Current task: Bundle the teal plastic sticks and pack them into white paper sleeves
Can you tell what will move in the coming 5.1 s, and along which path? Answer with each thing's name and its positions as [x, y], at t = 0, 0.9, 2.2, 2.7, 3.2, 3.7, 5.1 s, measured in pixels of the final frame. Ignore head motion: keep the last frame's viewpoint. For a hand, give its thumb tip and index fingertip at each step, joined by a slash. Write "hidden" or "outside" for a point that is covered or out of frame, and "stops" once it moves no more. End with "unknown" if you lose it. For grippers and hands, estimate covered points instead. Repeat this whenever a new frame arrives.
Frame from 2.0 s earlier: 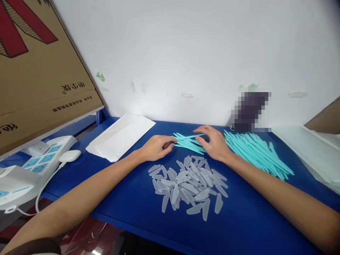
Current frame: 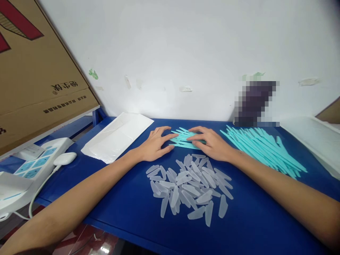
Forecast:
right hand: [194, 141]/[186, 142] [192, 141]/[188, 135] [188, 143]/[185, 132] [190, 141]/[185, 131] [190, 144]/[184, 141] [190, 143]/[185, 137] unknown

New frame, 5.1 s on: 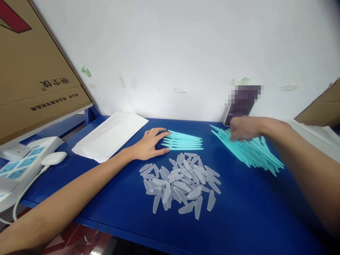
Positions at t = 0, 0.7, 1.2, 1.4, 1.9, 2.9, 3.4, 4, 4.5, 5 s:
teal plastic stick: hidden hidden hidden hidden hidden [183, 132] [181, 133] [179, 142] [178, 145] [178, 148]
left hand: [169, 151]/[172, 134] [167, 146]/[171, 132] [168, 151]/[167, 149] [169, 151]/[169, 150] [167, 145]/[166, 147] [163, 133]/[162, 134] [160, 130]/[162, 130] [169, 144]/[172, 142] [170, 155]/[179, 152] [168, 166]/[169, 161]

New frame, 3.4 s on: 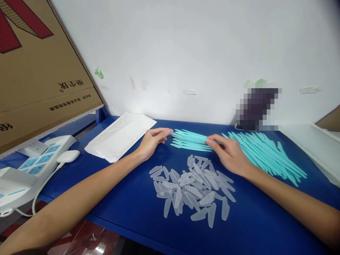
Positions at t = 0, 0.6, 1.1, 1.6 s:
teal plastic stick: [191, 135] [190, 144] [188, 148] [188, 151]
left hand: [170, 132]/[172, 132] [179, 147]/[182, 145] [180, 158]/[189, 155] [179, 169]/[179, 163]
right hand: [208, 141]/[205, 147] [202, 147]/[202, 152] [201, 149]/[202, 152] [202, 146]/[206, 151]

